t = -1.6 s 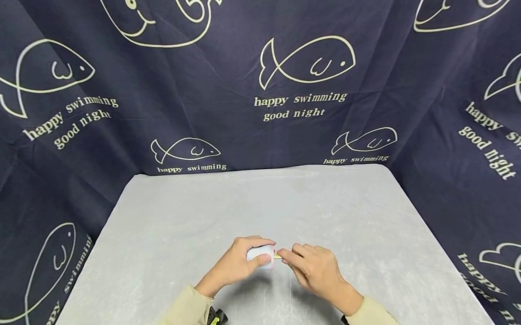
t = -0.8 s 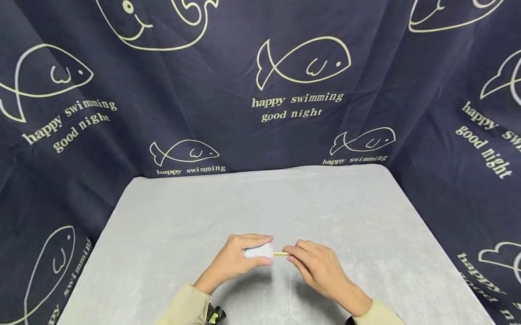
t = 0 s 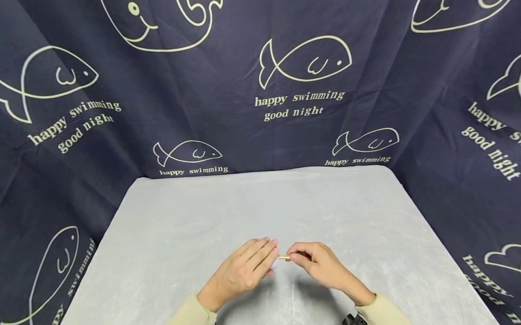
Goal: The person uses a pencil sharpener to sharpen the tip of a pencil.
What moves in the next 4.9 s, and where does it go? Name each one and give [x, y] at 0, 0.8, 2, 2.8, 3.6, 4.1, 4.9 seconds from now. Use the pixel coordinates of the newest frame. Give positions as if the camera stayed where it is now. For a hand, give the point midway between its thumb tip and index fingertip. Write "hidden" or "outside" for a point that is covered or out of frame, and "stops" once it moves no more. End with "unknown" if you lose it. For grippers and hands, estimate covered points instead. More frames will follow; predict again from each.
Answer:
pale blue and pink pencil sharpener: [271, 265] [272, 264] [272, 282] [268, 269] [272, 281] [271, 281] [267, 279]
yellow pencil: [287, 257] [287, 262] [290, 275] [286, 261] [289, 275] stops
left hand: [281, 259] [282, 261] [282, 280] [278, 265] [282, 278] stops
right hand: [293, 260] [293, 259] [298, 276] [292, 263] [292, 280] stops

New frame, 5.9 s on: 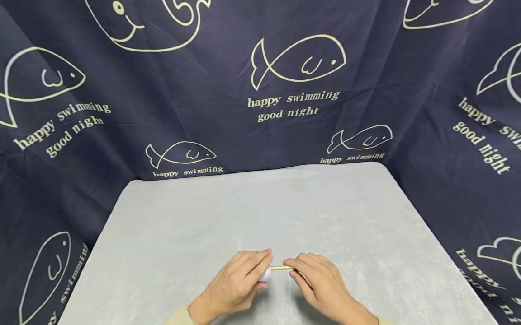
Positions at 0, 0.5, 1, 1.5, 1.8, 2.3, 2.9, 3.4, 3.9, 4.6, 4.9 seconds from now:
pale blue and pink pencil sharpener: [265, 275] [257, 275] [269, 291] [260, 271] [254, 270] [263, 284] [265, 272] [261, 274] [268, 284] [267, 282] [260, 274]
yellow pencil: [284, 268] [282, 274] [284, 284] [280, 265] [279, 267] [283, 278] [286, 265] [286, 271] [288, 277] [287, 275] [284, 272]
left hand: [276, 271] [276, 272] [281, 285] [274, 266] [272, 266] [278, 278] [279, 268] [278, 270] [279, 281] [279, 278] [279, 270]
right hand: [290, 270] [289, 276] [291, 292] [286, 269] [290, 269] [287, 283] [294, 268] [297, 268] [289, 287] [288, 281] [294, 271]

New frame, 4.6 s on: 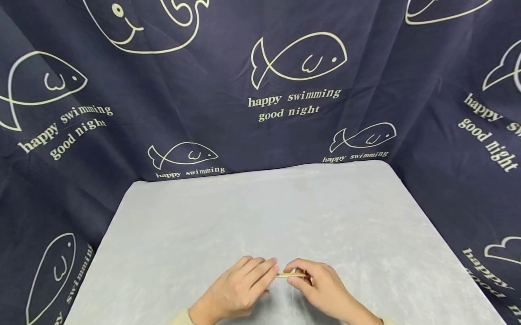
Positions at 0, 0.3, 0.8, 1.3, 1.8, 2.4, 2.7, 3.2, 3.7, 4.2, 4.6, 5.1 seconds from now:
pale blue and pink pencil sharpener: [268, 283] [261, 275] [261, 291] [266, 289] [260, 277] [266, 293] [263, 279] [262, 279] [269, 298] [265, 285] [256, 274] [265, 293]
yellow pencil: [289, 275] [286, 273] [286, 286] [287, 282] [285, 276] [283, 286] [286, 273] [287, 280] [286, 290] [287, 278] [282, 270] [285, 287]
left hand: [280, 279] [280, 270] [280, 287] [278, 285] [279, 275] [281, 289] [280, 274] [282, 278] [283, 296] [278, 282] [275, 271] [281, 290]
right hand: [290, 282] [296, 272] [290, 294] [289, 287] [292, 276] [290, 295] [290, 278] [296, 279] [294, 300] [288, 285] [291, 271] [292, 291]

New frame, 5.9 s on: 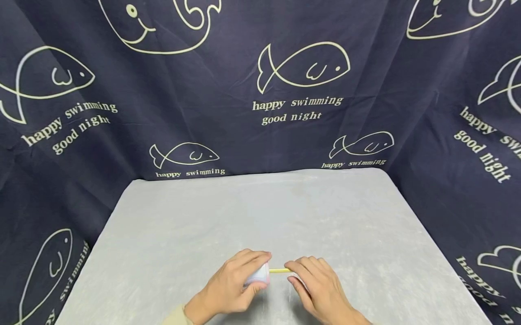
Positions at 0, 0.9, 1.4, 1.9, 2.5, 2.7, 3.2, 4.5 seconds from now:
pale blue and pink pencil sharpener: [258, 274] [270, 295] [259, 278] [256, 277] [265, 300] [266, 292] [257, 278] [265, 298]
yellow pencil: [282, 270] [286, 289] [282, 272] [282, 278] [282, 293] [286, 285] [283, 278] [286, 291]
left hand: [276, 270] [283, 292] [276, 273] [277, 277] [279, 297] [281, 290] [277, 277] [279, 296]
right hand: [291, 274] [291, 297] [288, 277] [290, 279] [286, 299] [286, 293] [289, 282] [288, 296]

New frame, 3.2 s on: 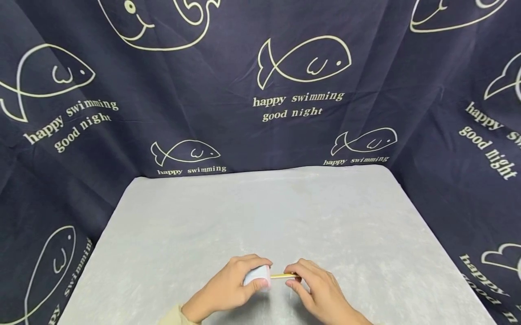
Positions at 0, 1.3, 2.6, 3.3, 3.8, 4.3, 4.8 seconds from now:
pale blue and pink pencil sharpener: [257, 275] [265, 295] [267, 287] [258, 265] [257, 274] [261, 282] [253, 268]
yellow pencil: [283, 276] [286, 289] [289, 290] [284, 265] [282, 272] [281, 274] [279, 267]
left hand: [277, 275] [279, 294] [285, 296] [276, 265] [278, 273] [277, 277] [272, 265]
right hand: [289, 280] [288, 294] [294, 296] [289, 271] [289, 274] [283, 282] [286, 270]

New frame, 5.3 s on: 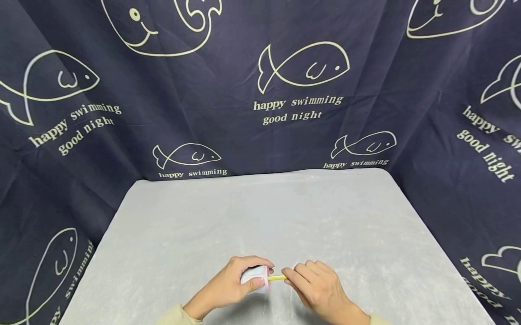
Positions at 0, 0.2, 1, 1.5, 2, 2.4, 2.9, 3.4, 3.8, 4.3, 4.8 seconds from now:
pale blue and pink pencil sharpener: [255, 275] [256, 279] [264, 282] [259, 283] [268, 293] [262, 281] [256, 277] [269, 297] [269, 288] [261, 277] [261, 277]
yellow pencil: [281, 278] [282, 280] [287, 280] [284, 287] [285, 288] [285, 278] [282, 281] [289, 292] [291, 284] [286, 275] [287, 279]
left hand: [276, 277] [277, 278] [281, 282] [281, 284] [286, 292] [281, 280] [277, 277] [286, 296] [286, 287] [281, 276] [282, 279]
right hand: [290, 278] [290, 282] [291, 284] [291, 290] [293, 297] [289, 286] [290, 285] [297, 302] [295, 289] [292, 278] [294, 280]

